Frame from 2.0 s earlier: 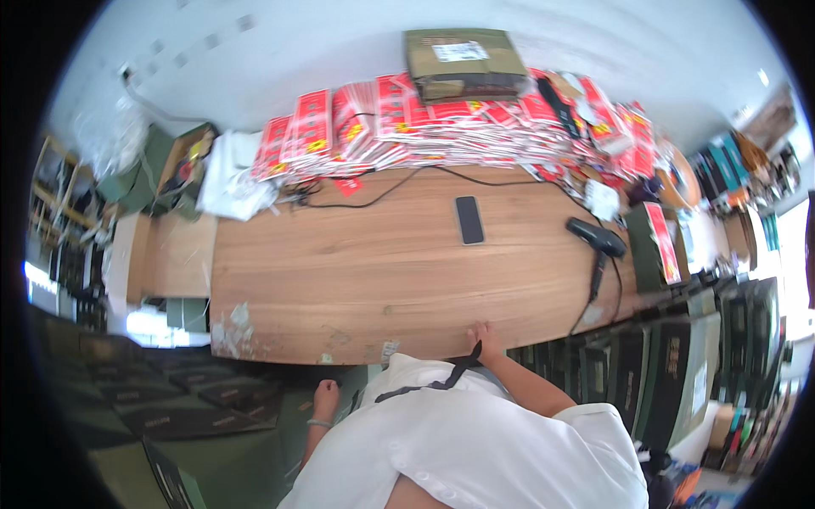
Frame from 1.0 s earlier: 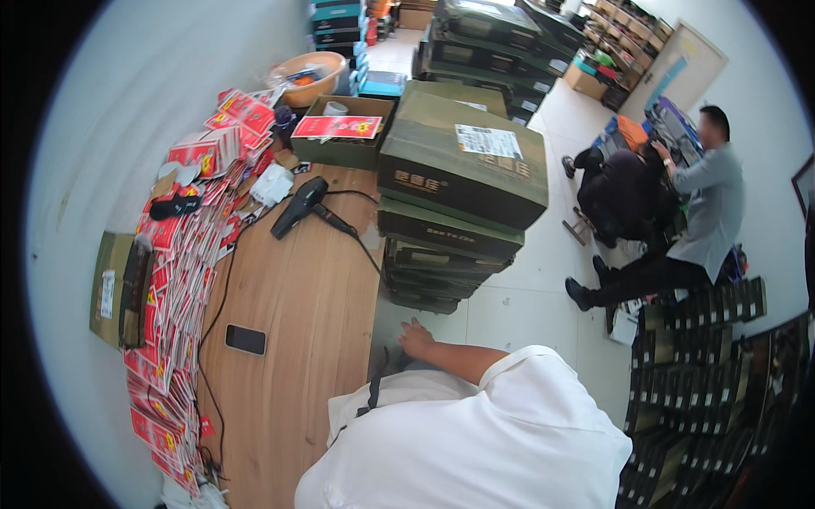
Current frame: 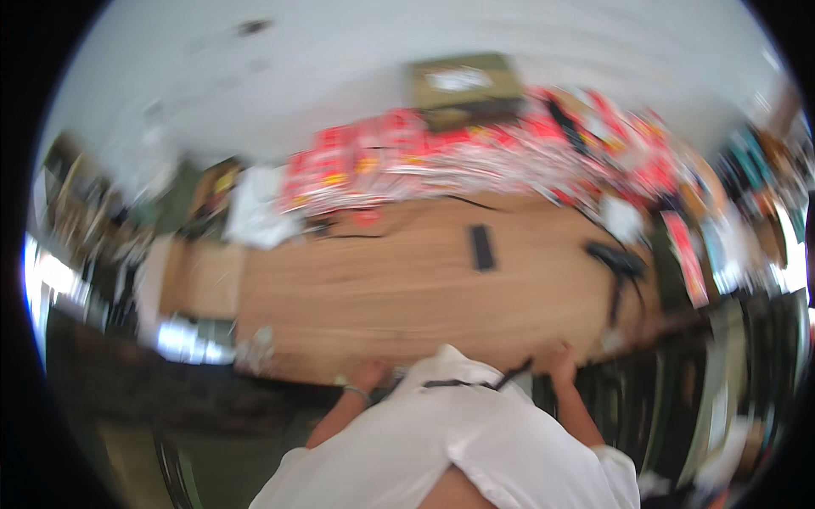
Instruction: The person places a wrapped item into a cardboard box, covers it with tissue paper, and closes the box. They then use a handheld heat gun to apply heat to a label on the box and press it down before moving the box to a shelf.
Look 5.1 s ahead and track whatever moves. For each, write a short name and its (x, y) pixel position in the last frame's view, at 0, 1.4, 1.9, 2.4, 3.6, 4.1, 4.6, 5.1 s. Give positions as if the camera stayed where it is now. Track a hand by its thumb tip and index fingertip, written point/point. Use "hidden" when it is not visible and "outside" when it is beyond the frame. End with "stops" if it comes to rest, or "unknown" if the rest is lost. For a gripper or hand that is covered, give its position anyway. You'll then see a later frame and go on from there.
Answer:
green shoebox without label: hidden (111, 465) (225, 284) (401, 297) (361, 296) (397, 302) (373, 302) (382, 265)
right hand: (556, 347)/(563, 339) (137, 450)/(112, 402) (408, 279)/(409, 235) (446, 312)/(448, 284) (417, 317)/(436, 298) (477, 301)/(470, 310) (471, 296)/(463, 313) (410, 217)/(422, 196)

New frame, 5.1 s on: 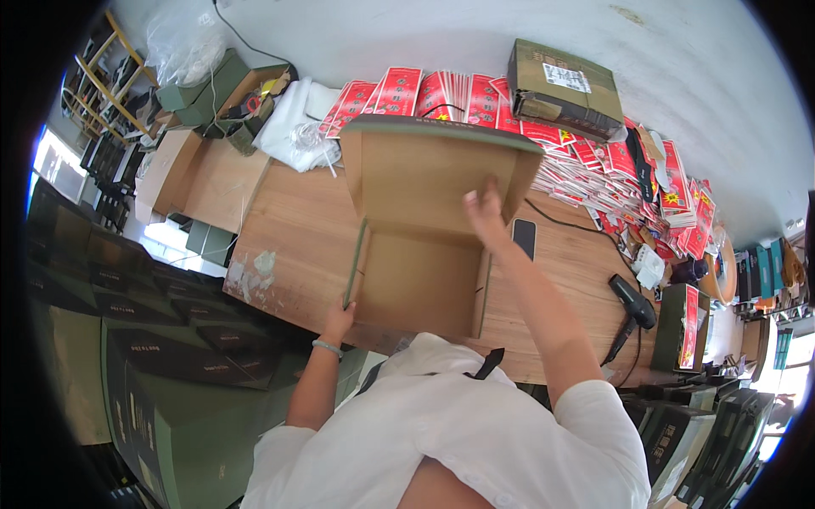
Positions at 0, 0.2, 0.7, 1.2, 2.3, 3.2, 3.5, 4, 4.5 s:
green shoebox without label: (424, 242) (415, 246) (376, 260) (379, 249) (369, 247) (376, 244) stops
black smartphone: (523, 238) (523, 238) (516, 239) (506, 241) (611, 122) stops
green shoebox with white label and gold Chinese lettering: (675, 452) (675, 452) (675, 452) (675, 452) (675, 452) (660, 446) (659, 451) (669, 439) (651, 192)
left hand: (349, 309)/(344, 302) (343, 311)/(338, 306) (311, 326)/(299, 317) (415, 323)/(398, 306) (415, 332)/(400, 322) (519, 356)/(523, 332) (679, 375)/(667, 364) (662, 382)/(652, 370) (558, 154)/(562, 161)
right hand: (459, 197)/(474, 178) (437, 234)/(449, 212) (500, 254)/(527, 241) (494, 263)/(523, 245) (542, 338)/(553, 329) outside/(627, 502) (628, 507)/(631, 489) (636, 499)/(639, 478) (671, 375)/(681, 353)

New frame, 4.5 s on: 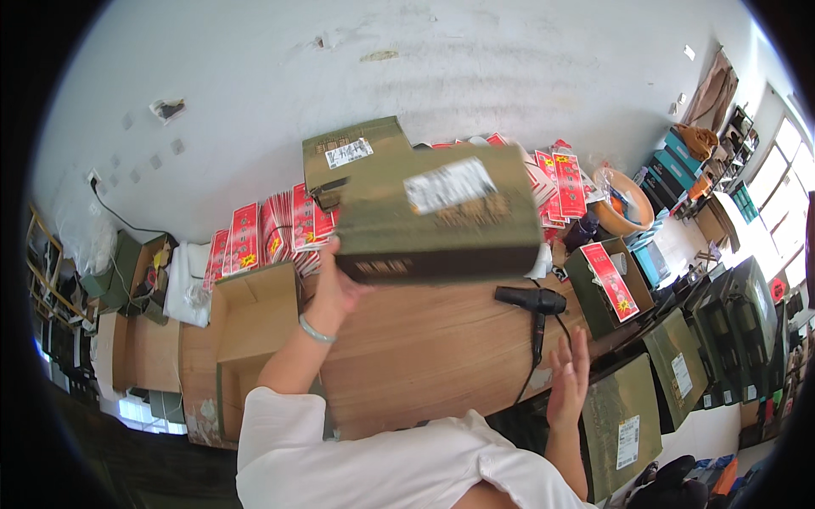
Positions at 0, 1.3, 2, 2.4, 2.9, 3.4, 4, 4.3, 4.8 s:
green shoebox with white label and gold Chinese lettering: (439, 214) (349, 188) stops
green shoebox with white and orange shipping label: (620, 426) (618, 427) (506, 399) (423, 374) (418, 340) stops
red insole packet: hidden hidden hidden hidden (412, 361) (409, 362) (417, 355) (504, 314) (462, 351)
white tissue paper sheet: hidden hidden hidden hidden (414, 348) (401, 300) (407, 309) stops
left hand: (333, 235)/(357, 233) (585, 382)/(576, 377) (422, 416)/(430, 410) (361, 389)/(373, 391) (315, 350)/(344, 345) (376, 406)/(372, 395) (382, 416)/(377, 403) (385, 417)/(380, 395) (384, 420)/(372, 386)
right hand: (570, 366)/(581, 335) (609, 482)/(600, 473) (554, 423)/(544, 411) (486, 366)/(472, 372) (519, 300)/(502, 303) (448, 337)/(446, 314) (455, 342)/(458, 327) (520, 319)/(525, 315) (428, 359)/(438, 338)

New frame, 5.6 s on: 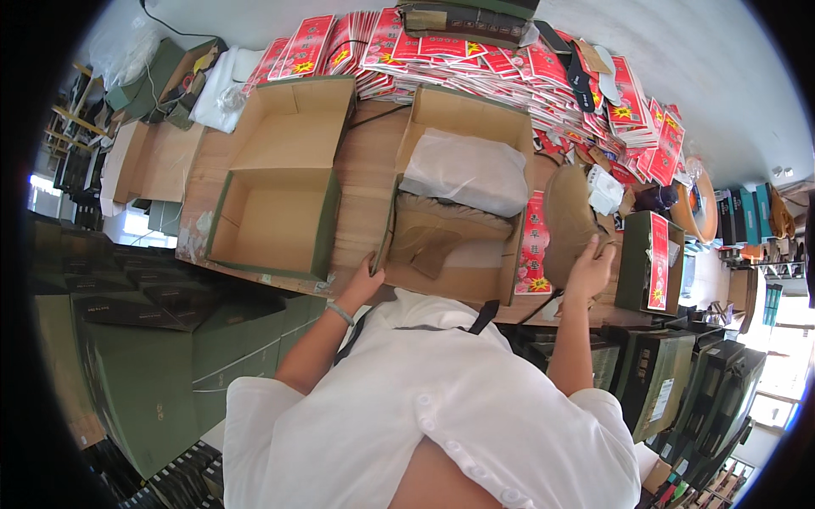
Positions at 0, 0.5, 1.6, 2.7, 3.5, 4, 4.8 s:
green shoebox without label: (283, 182) (283, 182) (283, 182) (283, 182) (283, 182) (283, 182) (314, 183)
green shoebox with white and orange shipping label: (458, 204) (458, 202) (447, 181) stops
tan suede boot: (572, 229) (545, 257) stops
white tissue paper sheet: (466, 172) (466, 172) (492, 114) (270, 142) (265, 116) (286, 88) (329, 178)
left hand: (384, 269)/(370, 250) (380, 270)/(364, 255) (456, 200)/(416, 168) (229, 189)/(246, 191) (218, 100)/(225, 102) (224, 153)/(228, 158) (263, 217)/(266, 222)
right hand: (596, 237)/(601, 246) (534, 213)/(550, 202) outside/(566, 5) (289, 46)/(283, 34) (298, 88)/(304, 80) (319, 150)/(315, 136) (377, 221)/(361, 185)

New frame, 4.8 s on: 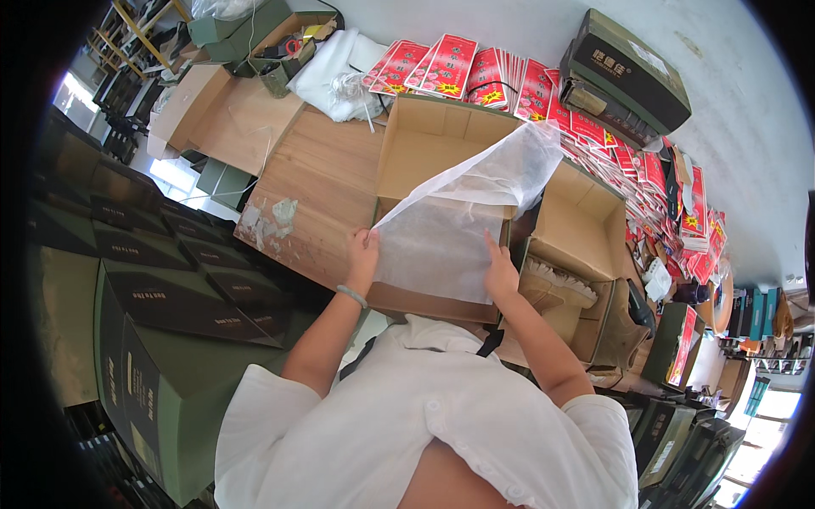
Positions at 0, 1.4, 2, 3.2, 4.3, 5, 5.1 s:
tan suede boot: (550, 290) (550, 290) (550, 290) (550, 290) (549, 294) (570, 285) (577, 285)
white tissue paper sheet: (458, 216) (441, 215) (436, 214) (441, 219) (454, 201) stops
left hand: (374, 232)/(371, 237) (394, 147)/(394, 150) (415, 300)/(407, 259) (409, 255)/(396, 235) (405, 250)/(393, 226) (365, 269)/(353, 274) (366, 269)/(354, 274)
right hand: (493, 270)/(487, 233) (491, 295)/(491, 273) (466, 292)/(485, 265) (462, 262)/(473, 237) (548, 304)/(564, 306) (572, 293)/(571, 285) (576, 292)/(575, 284)

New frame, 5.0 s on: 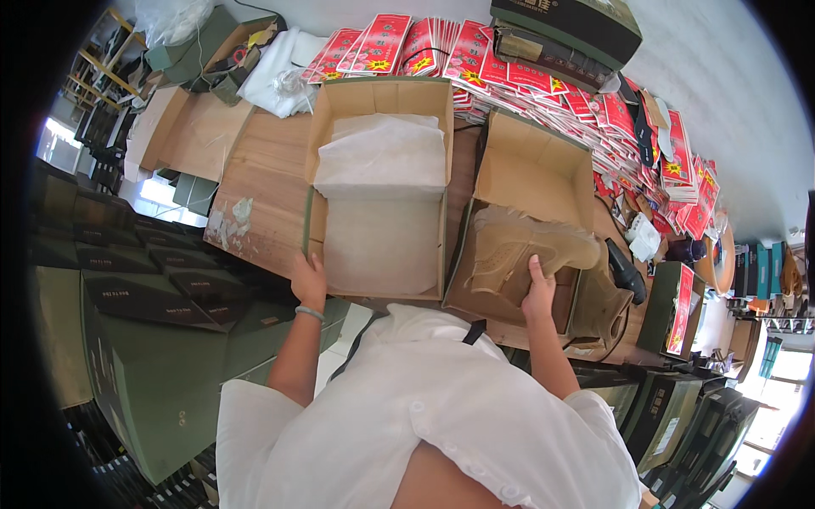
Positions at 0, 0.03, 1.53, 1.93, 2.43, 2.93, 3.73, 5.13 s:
green shoebox without label: (379, 197) (380, 197) (390, 193) (389, 195) (388, 195) (389, 197) (378, 190) (363, 194)
tan suede boot: (601, 303) (601, 303) (601, 303) (601, 303) (601, 303) (601, 303) (601, 303) (392, 235)
tan suede boot: (525, 248) (531, 247) (375, 221) (372, 222) (372, 226) (375, 225) (363, 224) hidden
left hand: (315, 253)/(306, 259) (316, 253)/(307, 258) (325, 260)/(311, 244) (359, 269)/(365, 256) (389, 294)/(391, 285) (393, 291)/(389, 290) (378, 277)/(375, 262) (281, 239)/(291, 201)
right hand: (534, 257)/(535, 250) (537, 256)/(538, 247) (376, 226)/(387, 225) (387, 225)/(397, 228) (383, 213)/(388, 223) (391, 214)/(395, 223) (575, 282)/(588, 276) (447, 201)/(458, 190)

